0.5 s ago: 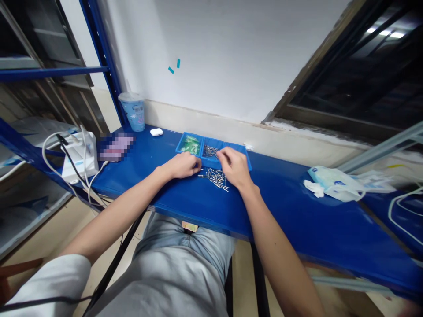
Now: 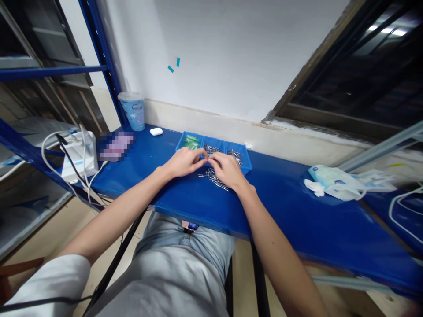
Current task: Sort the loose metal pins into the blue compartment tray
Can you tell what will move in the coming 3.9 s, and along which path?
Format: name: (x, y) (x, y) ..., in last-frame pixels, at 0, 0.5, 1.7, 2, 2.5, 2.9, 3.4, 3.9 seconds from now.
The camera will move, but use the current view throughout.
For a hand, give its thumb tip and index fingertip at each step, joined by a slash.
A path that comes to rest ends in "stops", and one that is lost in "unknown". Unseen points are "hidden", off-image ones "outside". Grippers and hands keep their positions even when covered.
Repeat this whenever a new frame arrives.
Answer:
thin metal pin: (208, 159) (209, 158) (209, 159) (208, 157) (209, 154) (209, 156) (212, 155) (252, 143)
left hand: (206, 161)/(206, 159) (207, 160)/(206, 163) (207, 160)/(205, 164) (208, 160)/(207, 162) (206, 154)/(205, 157) (205, 157)/(206, 160) (208, 157)/(208, 160) (202, 176)/(201, 174)
right hand: (209, 159)/(207, 164) (211, 159)/(208, 160) (210, 158)/(211, 163) (209, 155)/(216, 167) (213, 153)/(212, 157) (212, 156)/(211, 159) (214, 152)/(217, 163) (250, 142)/(247, 141)

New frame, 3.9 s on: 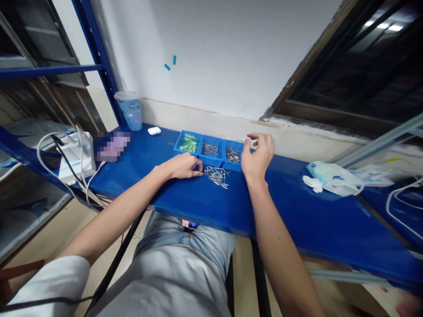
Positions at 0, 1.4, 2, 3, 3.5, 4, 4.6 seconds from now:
thin metal pin: hidden (206, 159) (207, 157) (208, 155) (208, 156) (215, 147) (249, 141)
left hand: (201, 175)/(200, 172) (204, 161)/(205, 161) (205, 158)/(207, 158) (204, 156)/(204, 158) (205, 158)/(205, 160) (203, 154)/(202, 157) (202, 174)/(201, 174)
right hand: (248, 139)/(245, 139) (207, 158)/(210, 165) (207, 159)/(204, 158) (214, 155)/(214, 158) (209, 154)/(210, 163) (223, 146)/(219, 151) (245, 138)/(242, 139)

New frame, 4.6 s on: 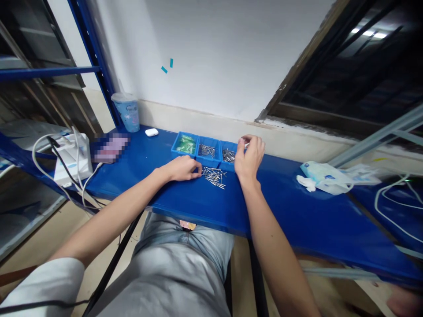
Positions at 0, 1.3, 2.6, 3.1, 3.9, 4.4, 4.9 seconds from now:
thin metal pin: hidden (203, 159) (206, 157) (206, 157) (236, 137) (241, 144) hidden
left hand: (200, 175)/(199, 176) (203, 160)/(202, 161) (202, 159)/(203, 161) (204, 160)/(204, 162) (202, 159)/(202, 161) (202, 177)/(207, 174) (207, 176)/(211, 174)
right hand: (242, 140)/(239, 141) (205, 162)/(204, 163) (208, 157)/(207, 160) (206, 154)/(211, 166) (245, 141)/(239, 144) (238, 142)/(235, 142) (218, 149)/(215, 153)

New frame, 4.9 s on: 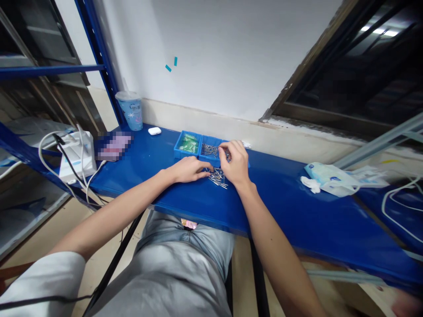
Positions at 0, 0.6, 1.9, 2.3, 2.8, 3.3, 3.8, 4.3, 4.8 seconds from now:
left hand: (209, 175)/(212, 173) (209, 179)/(210, 178) (206, 159)/(208, 158) (205, 159)/(207, 159) (205, 161)/(205, 160) (205, 160)/(204, 159) (206, 157)/(205, 158) stops

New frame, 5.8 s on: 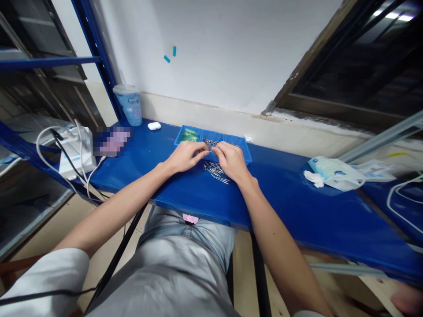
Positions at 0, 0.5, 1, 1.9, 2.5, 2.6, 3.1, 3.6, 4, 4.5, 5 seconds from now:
thin metal pin: (211, 150) (230, 137) (250, 127) hidden hidden hidden hidden hidden hidden hidden hidden
thin metal pin: hidden hidden hidden hidden (206, 158) (207, 158) (208, 156) (209, 153) stops
left hand: (208, 153)/(207, 156) (205, 149)/(204, 153) (204, 168)/(205, 166) (199, 166)/(202, 167) (203, 160)/(203, 162) (204, 159)/(204, 160) (207, 157)/(206, 159) (206, 155)/(206, 158) (207, 153)/(206, 156) (206, 149)/(204, 152) (206, 153)/(205, 155)
right hand: (212, 148)/(215, 157) (233, 137)/(230, 143) (254, 130)/(256, 129) (219, 144)/(216, 146) (210, 154)/(211, 157) (210, 155)/(210, 158) (211, 155)/(209, 158) (213, 152)/(211, 155) (211, 153)/(209, 153) (215, 148)/(212, 152) (215, 150)/(212, 153)

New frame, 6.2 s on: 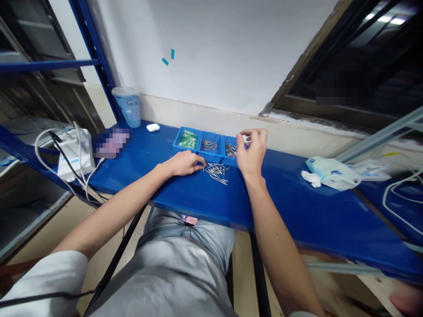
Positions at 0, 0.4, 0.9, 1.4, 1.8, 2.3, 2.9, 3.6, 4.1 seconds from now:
thin metal pin: hidden hidden (205, 158) (207, 155) (208, 156) (208, 150) (209, 153) (208, 154) (208, 149)
left hand: (202, 168)/(205, 167) (202, 166)/(202, 166) (205, 159)/(204, 159) (206, 157)/(204, 160) (207, 159)/(206, 161) (206, 152)/(204, 155) (207, 154)/(207, 156) (206, 156)/(206, 158) (204, 149)/(203, 152)
right hand: (239, 135)/(238, 136) (208, 156)/(210, 161) (206, 159)/(206, 163) (210, 154)/(208, 157) (207, 153)/(212, 163) (213, 150)/(211, 154) (210, 150)/(212, 159) (208, 152)/(211, 161) (212, 148)/(211, 153)

